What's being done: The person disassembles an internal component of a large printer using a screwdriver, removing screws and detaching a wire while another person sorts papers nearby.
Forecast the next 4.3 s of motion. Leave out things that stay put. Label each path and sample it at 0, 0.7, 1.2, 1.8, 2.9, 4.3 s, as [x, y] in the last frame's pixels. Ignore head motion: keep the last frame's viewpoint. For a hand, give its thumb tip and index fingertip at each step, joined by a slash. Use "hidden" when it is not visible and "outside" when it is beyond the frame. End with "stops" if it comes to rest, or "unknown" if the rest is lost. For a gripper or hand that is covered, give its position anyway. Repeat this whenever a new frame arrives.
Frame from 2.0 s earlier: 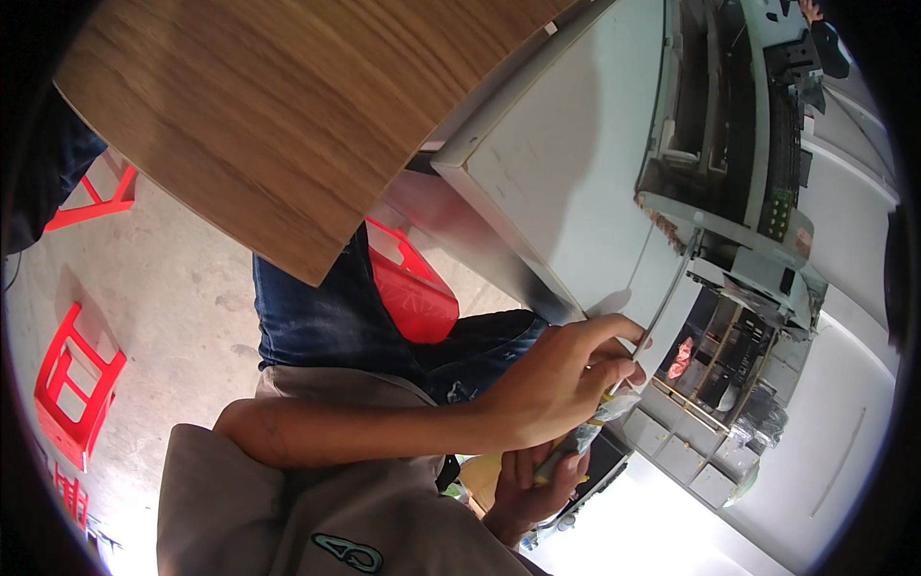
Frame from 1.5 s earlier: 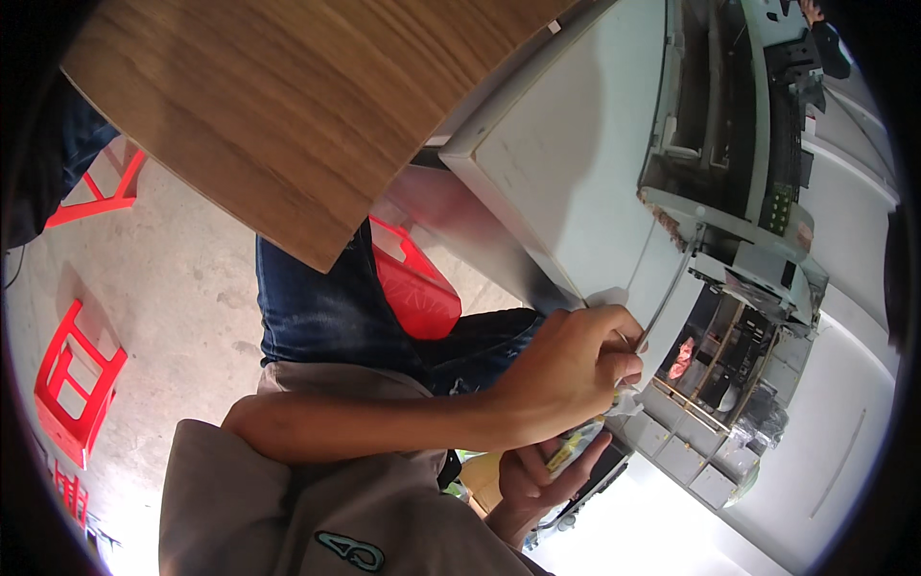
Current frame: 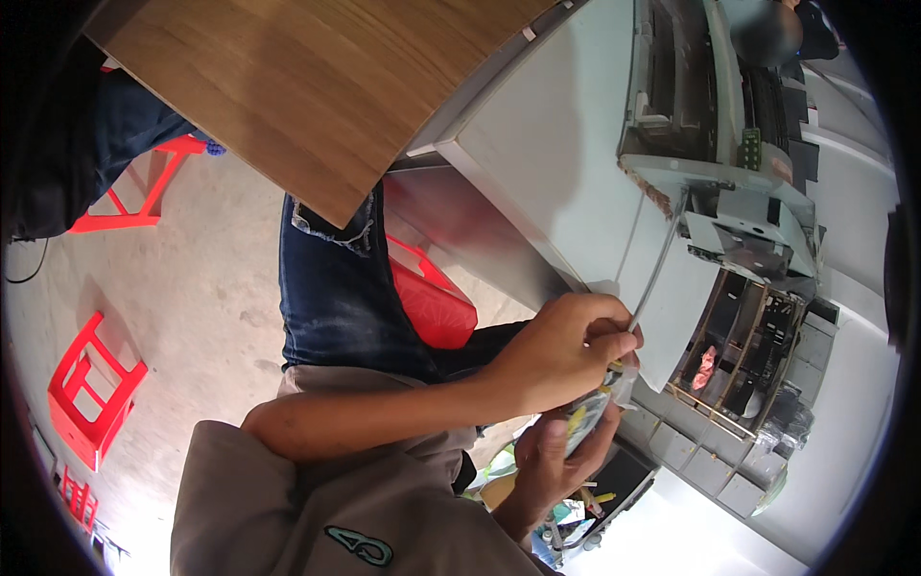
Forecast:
long screwdriver with plastic-wrapped yellow and black handle: [616, 369] [629, 367] [608, 345] [610, 355] [617, 417] [599, 435]
gray metal and black plastic printer assembly: [714, 122] [714, 122] [739, 111] [743, 121] [736, 154] [736, 154]
left hand: [633, 337]/[632, 346] [644, 335]/[651, 341] [687, 176]/[688, 137] [626, 146]/[643, 123] [781, 308]/[781, 298] [750, 277]/[744, 268]
right hand: [582, 422]/[590, 381] [629, 421]/[596, 384] [581, 393]/[623, 356] [625, 391]/[612, 335] [618, 445]/[614, 402] [602, 463]/[595, 417]

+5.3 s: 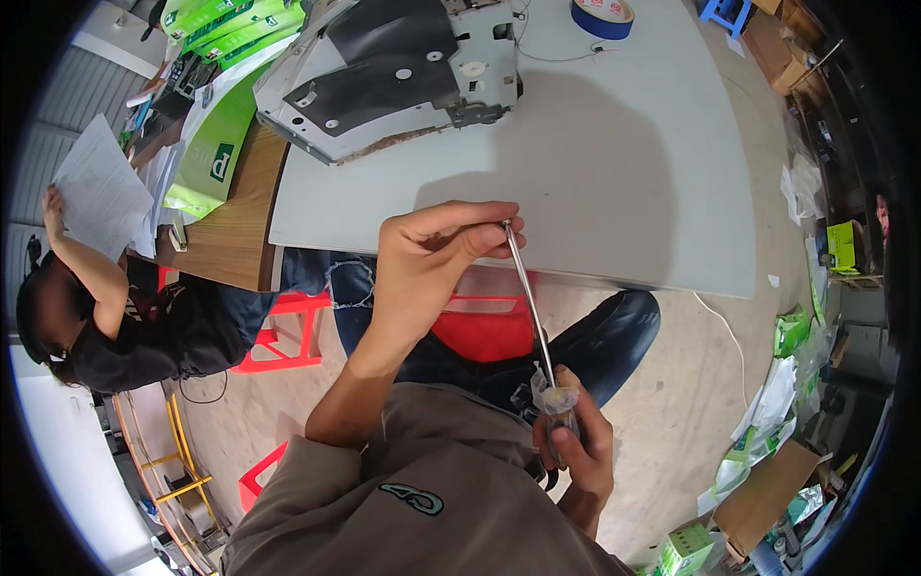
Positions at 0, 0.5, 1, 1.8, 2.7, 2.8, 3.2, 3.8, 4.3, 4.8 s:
long screwdriver with plastic-wrapped yellow and black handle: [553, 392] [553, 385] [547, 394] [529, 365] [568, 302] [565, 290] [563, 261] [542, 248] [536, 229] [525, 224]
small silver screw: [507, 223] [504, 227] [500, 213] [493, 193] [501, 93] [493, 80] hidden hidden hidden hidden
left hand: [500, 229]/[508, 205] [495, 229]/[506, 210] [488, 228]/[505, 218] [492, 212]/[499, 188] [502, 124]/[490, 99] [488, 105]/[481, 87] [458, 88]/[484, 48] [451, 89]/[488, 52] [447, 84]/[491, 51] [431, 82]/[483, 53]
right hand: [553, 431]/[558, 371] [550, 425]/[561, 371] [571, 427]/[548, 375] [548, 404]/[524, 354] [568, 362]/[559, 292] [572, 353]/[556, 280] [586, 335]/[577, 285] [554, 343]/[548, 260] [554, 322]/[550, 234] [542, 338]/[542, 235]

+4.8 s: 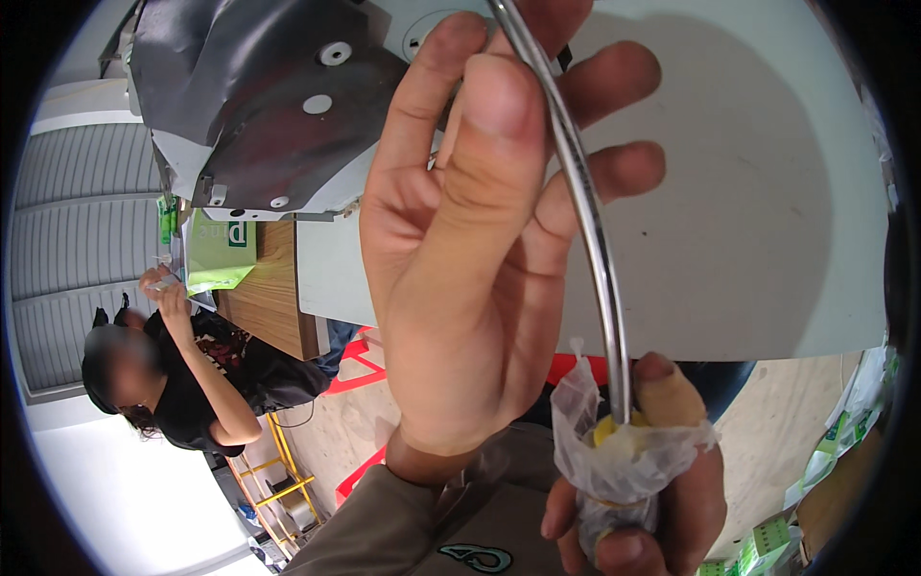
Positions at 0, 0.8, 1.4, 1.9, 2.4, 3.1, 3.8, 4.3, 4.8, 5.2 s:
long screwdriver with plastic-wrapped yellow and black handle: [622, 425] [613, 422] [622, 428] [635, 414] [676, 467] [704, 491] [729, 467] [730, 424] [639, 410] [592, 432]
gray metal and black plastic printer assembly: [266, 101] outside outside outside outside outside outside outside outside outside
right hand: [625, 525]/[654, 336] [622, 546]/[665, 369] [573, 552]/[694, 427] [597, 494]/[688, 410] [634, 526]/[717, 449] [736, 557]/[686, 477] outside/[770, 452] [692, 503]/[759, 482] [598, 510]/[677, 504] [587, 527]/[657, 517]

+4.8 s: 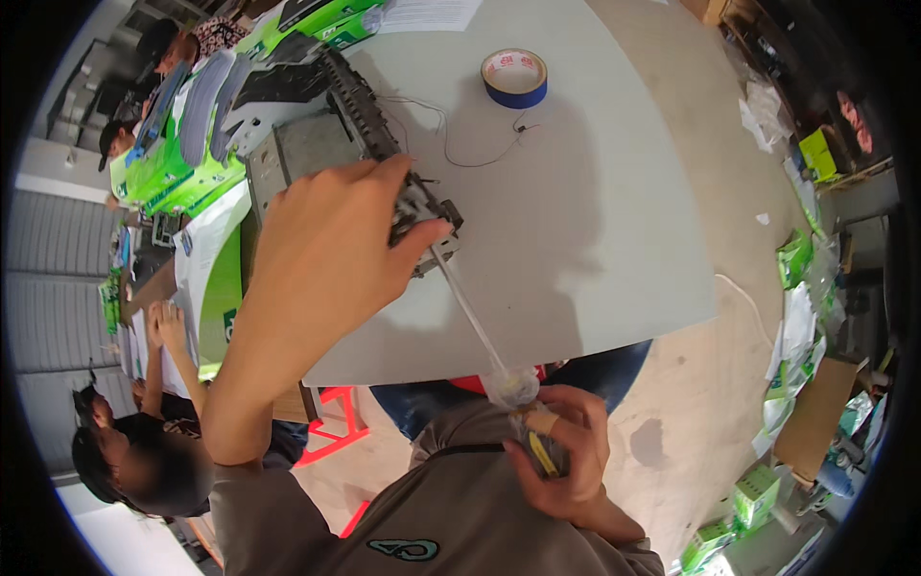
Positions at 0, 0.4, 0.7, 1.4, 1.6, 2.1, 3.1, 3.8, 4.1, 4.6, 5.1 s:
long screwdriver with plastic-wrapped yellow and black handle: [511, 383] [495, 398] [512, 395] [536, 387] [547, 394] [550, 403] [558, 368] [545, 352] [550, 353] [548, 365] [552, 364]
gray metal and black plastic printer assembly: [338, 158] [391, 162] [403, 157] [330, 143] [321, 152] [323, 154] [304, 182] [306, 195] [312, 209] stops
left hand: [429, 238]/[397, 172] [414, 247]/[388, 172] [428, 249]/[397, 165] [428, 255]/[400, 140] [439, 251]/[405, 153] [413, 230]/[401, 193] [448, 224]/[407, 183] [424, 209]/[396, 180] [428, 208]/[398, 183] [432, 208]/[392, 194] [431, 207]/[390, 194]
right hand: [515, 438]/[538, 414] [513, 449]/[534, 424] [541, 433]/[550, 413] [582, 400]/[545, 390] [549, 440]/[567, 404] [579, 400]/[542, 400] [551, 445]/[615, 431] [557, 435]/[583, 420] [564, 431]/[601, 411] [572, 463]/[643, 433] [562, 450]/[643, 424]

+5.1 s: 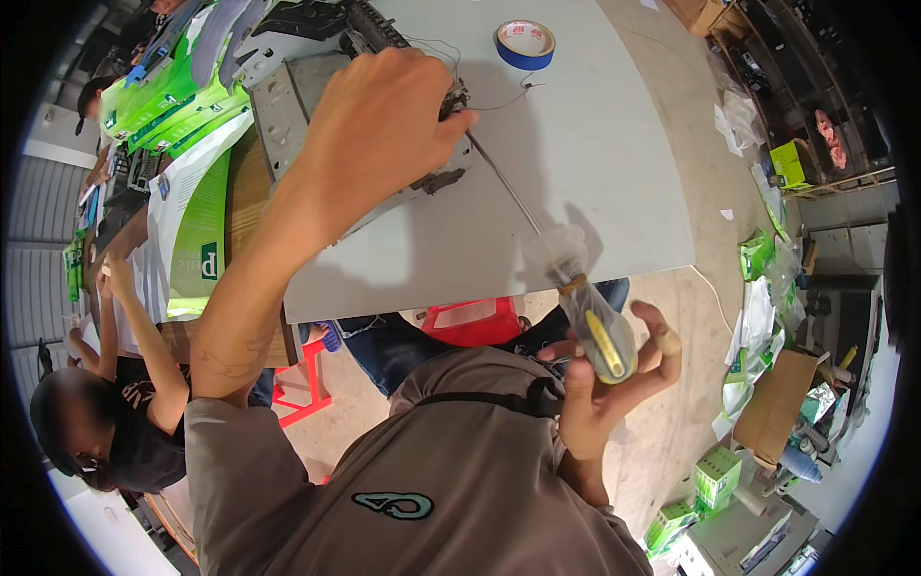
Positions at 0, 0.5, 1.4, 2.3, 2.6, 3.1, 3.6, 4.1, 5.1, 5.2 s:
long screwdriver with plastic-wrapped yellow and black handle: [561, 268] [560, 269] [548, 263] [550, 267] [547, 276] [545, 270] [549, 270] [550, 266] [545, 272] [543, 275]
left hand: [458, 118]/[420, 105] [458, 117]/[421, 105] [460, 115]/[423, 96] [468, 114]/[418, 99] [472, 113]/[421, 95] [470, 114]/[437, 89] [457, 111]/[421, 101] [461, 115]/[432, 94] [522, 213]/[537, 207] [522, 208]/[536, 204]
right hand: [577, 351]/[646, 328] [590, 353]/[639, 325] [593, 357]/[633, 313] [557, 346]/[593, 314] [545, 340]/[591, 292] [582, 317]/[574, 272] [601, 293]/[560, 278] [571, 292]/[563, 253] [576, 321]/[571, 283] [586, 309]/[560, 287]

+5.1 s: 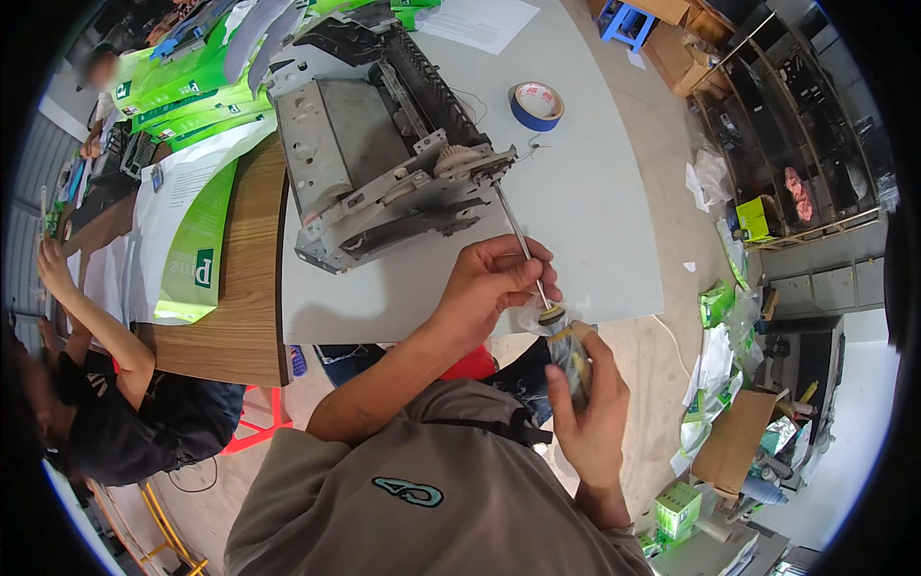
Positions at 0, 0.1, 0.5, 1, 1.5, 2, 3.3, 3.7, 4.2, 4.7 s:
long screwdriver with plastic-wrapped yellow and black handle: [551, 314] [548, 316] [550, 308] [553, 308] [553, 303] [560, 295] [559, 357] [577, 358] [579, 361] [545, 331]
left hand: [538, 264]/[546, 259] [538, 259]/[545, 257] [531, 252]/[538, 244] [533, 245]/[538, 236] [536, 244]/[536, 232] [535, 239]/[536, 226] [487, 216]/[428, 183] [487, 212]/[434, 173] [484, 214]/[417, 181] [461, 186]/[424, 140]
right hand: [577, 354]/[569, 324] [584, 345]/[559, 327] [546, 371]/[577, 324] [556, 360]/[596, 315] [554, 352]/[582, 308] [576, 335]/[567, 301] [548, 370]/[569, 341] [574, 376]/[596, 345] [636, 351]/[615, 342] [550, 362]/[568, 339]

